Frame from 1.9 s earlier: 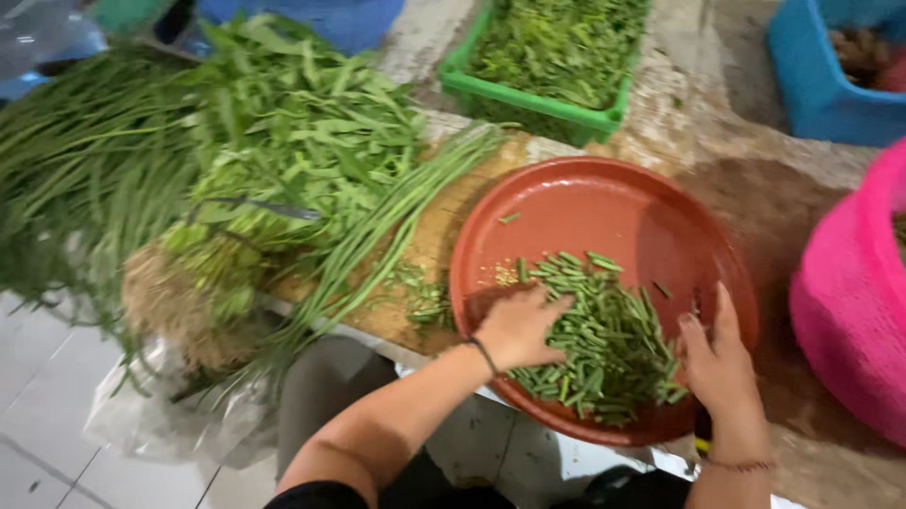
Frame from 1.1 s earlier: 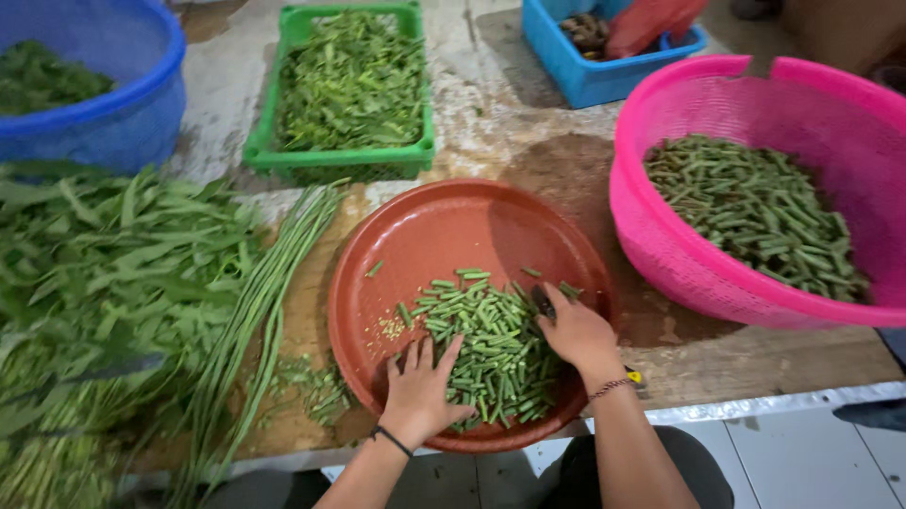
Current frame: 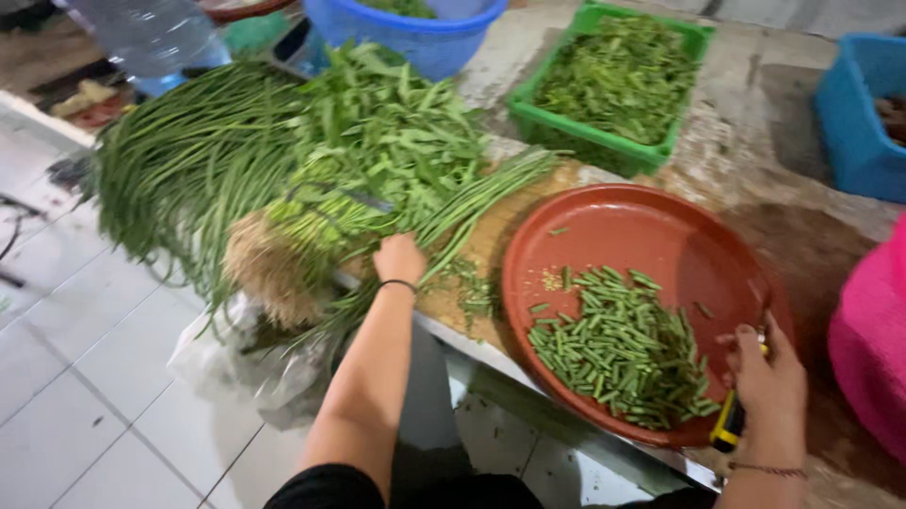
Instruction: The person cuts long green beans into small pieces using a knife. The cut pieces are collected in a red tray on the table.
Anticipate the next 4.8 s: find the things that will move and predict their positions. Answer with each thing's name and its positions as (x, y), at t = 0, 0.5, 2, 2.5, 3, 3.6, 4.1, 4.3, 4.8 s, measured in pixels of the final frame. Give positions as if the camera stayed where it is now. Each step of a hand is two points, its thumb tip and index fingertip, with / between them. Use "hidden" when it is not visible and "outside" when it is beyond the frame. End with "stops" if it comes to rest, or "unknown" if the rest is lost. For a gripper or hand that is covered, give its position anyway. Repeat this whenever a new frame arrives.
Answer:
small knife with black and yellow handle: (746, 370) (744, 368) (454, 460) (500, 300) (477, 270) (492, 297) (506, 313) (514, 318) (572, 334)
single long green bean: hidden (410, 254) (473, 321) (415, 340) (416, 326) (413, 326) (416, 335) (420, 336) (464, 349)
left hand: (418, 242)/(418, 230) (420, 217)/(415, 216) (486, 221)/(499, 215) (458, 236)/(463, 233) (456, 244)/(462, 247) (452, 244)/(453, 247) (460, 256)/(469, 258) (453, 248)/(465, 247) (543, 270)/(549, 273)
right hand: (740, 328)/(751, 312) (738, 329)/(745, 310) (442, 479)/(423, 458) (491, 303)/(497, 262) (465, 266)/(467, 230) (465, 254)/(462, 236) (473, 252)/(469, 239) (480, 255)/(481, 237) (559, 287)/(564, 252)

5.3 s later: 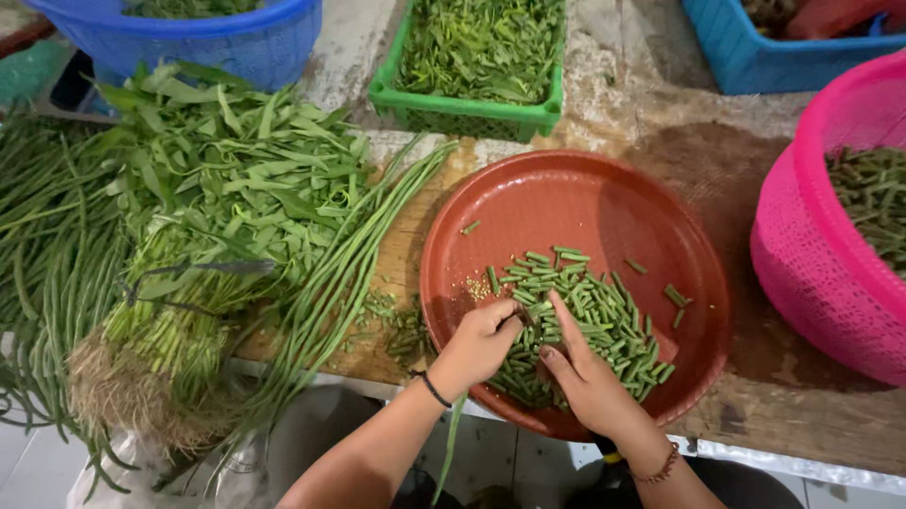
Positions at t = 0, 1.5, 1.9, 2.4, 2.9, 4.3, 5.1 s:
small knife with black and yellow handle: (563, 385) (570, 396) (562, 389) (567, 396) (595, 391) (598, 400) (589, 403)
single long green bean: (457, 407) (460, 420) (453, 426) (462, 421) (471, 430) (470, 418) (450, 425)
left hand: (518, 322)/(525, 320) (524, 338)/(533, 339) (524, 343)/(525, 353) (515, 344)/(525, 342) (528, 349)/(538, 345) (528, 337)/(542, 330) (532, 341)/(539, 341)
right hand: (548, 353)/(556, 298) (549, 358)/(546, 308) (541, 359)/(544, 305) (539, 364)/(523, 325) (564, 351)/(553, 313) (567, 349)/(560, 310) (560, 355)/(565, 299)

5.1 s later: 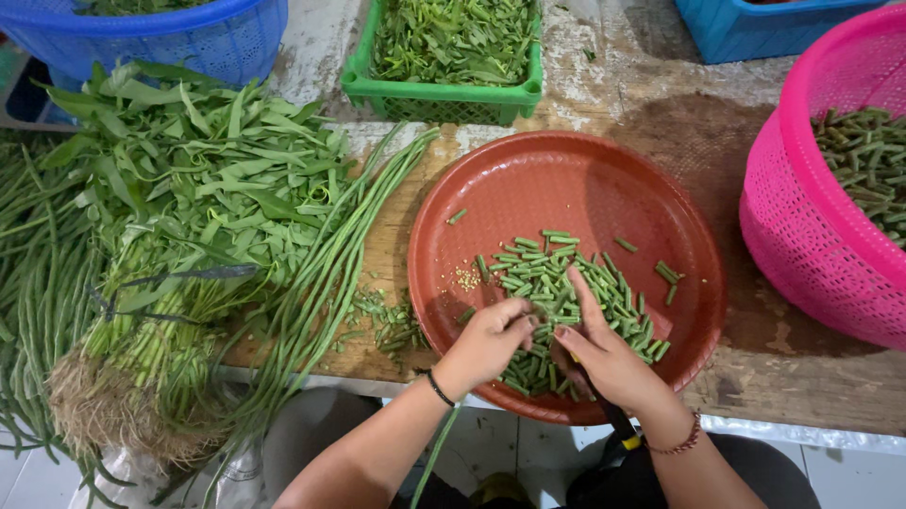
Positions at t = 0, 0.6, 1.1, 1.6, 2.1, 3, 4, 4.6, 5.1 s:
small knife with black and yellow handle: (592, 382) (601, 383) (596, 380) (581, 374) (576, 375) (613, 377) (594, 392) (585, 371) (592, 391)
left hand: (531, 324)/(537, 324) (525, 321)/(539, 306) (530, 328)/(541, 311) (523, 324)/(534, 321) (526, 328)/(536, 327) stops
right hand: (559, 336)/(561, 279) (571, 339)/(572, 269) (562, 332)/(566, 282) (551, 353)/(555, 279) (549, 349)/(550, 284) (575, 328)/(560, 287) (556, 341)/(542, 296) (556, 344)/(559, 278) (553, 343)/(545, 295)

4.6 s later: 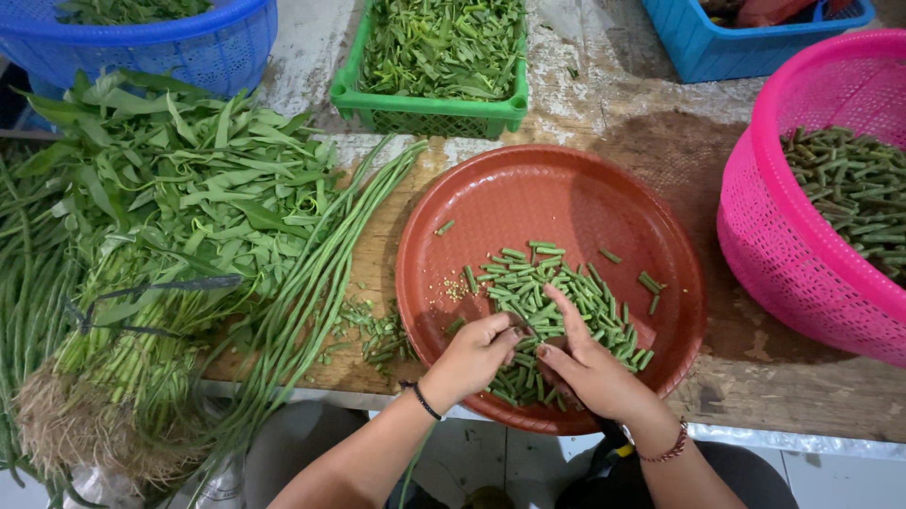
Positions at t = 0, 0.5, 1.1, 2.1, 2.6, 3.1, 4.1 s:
small knife with black and yellow handle: (572, 382) (578, 401) (564, 381) (579, 399) (575, 386) (576, 389) (559, 378)
single long green bean: (429, 427) (438, 424) (429, 431) (440, 420) (512, 339) (527, 335) (508, 329)
right hand: (543, 355)/(546, 289) (540, 354)/(532, 306) (537, 358)/(537, 293) (542, 355)/(525, 319) (548, 357)/(543, 296) (542, 343)/(542, 294) (535, 351)/(535, 300)

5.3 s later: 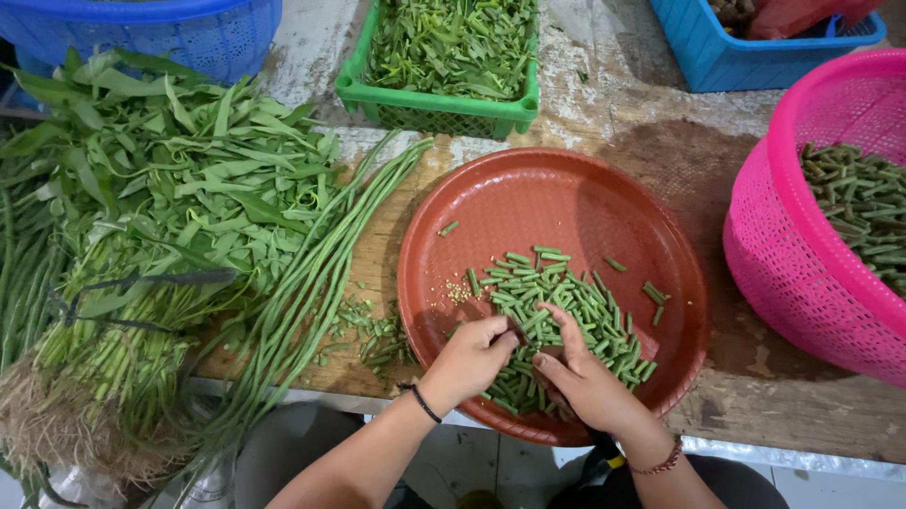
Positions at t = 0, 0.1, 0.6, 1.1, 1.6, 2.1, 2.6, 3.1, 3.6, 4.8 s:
small knife with black and yellow handle: (561, 389) (559, 388) (570, 401) (563, 389) (573, 403) (583, 400) (576, 391) (593, 398) (574, 387) (588, 390)
single long green bean: (510, 334) (511, 334) (521, 341) (510, 332) (523, 338) (524, 333) (536, 339) (534, 329) (526, 328) (534, 330)
left hand: (515, 337)/(513, 348) (516, 340)/(514, 349) (515, 340)/(519, 340) (513, 338)/(512, 350) (519, 344)/(521, 347) (520, 338)/(524, 345) (532, 344)/(532, 352) (524, 334)/(528, 339) (528, 338)/(529, 343) (530, 334)/(538, 336)
right hand: (538, 361)/(537, 308) (537, 359)/(536, 311) (538, 364)/(526, 324) (538, 366)/(536, 302) (542, 355)/(544, 302) (550, 358)/(544, 309) (546, 345)/(546, 306) (558, 350)/(548, 315) (548, 357)/(545, 311) (561, 364)/(567, 292)

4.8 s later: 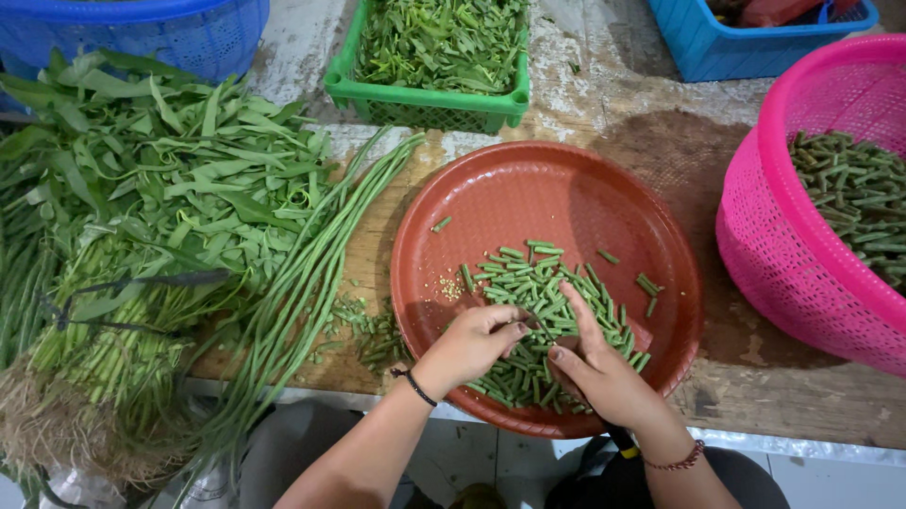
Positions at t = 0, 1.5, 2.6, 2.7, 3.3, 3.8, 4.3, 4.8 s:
right hand: (554, 357)/(559, 285) (552, 327)/(552, 297) unknown

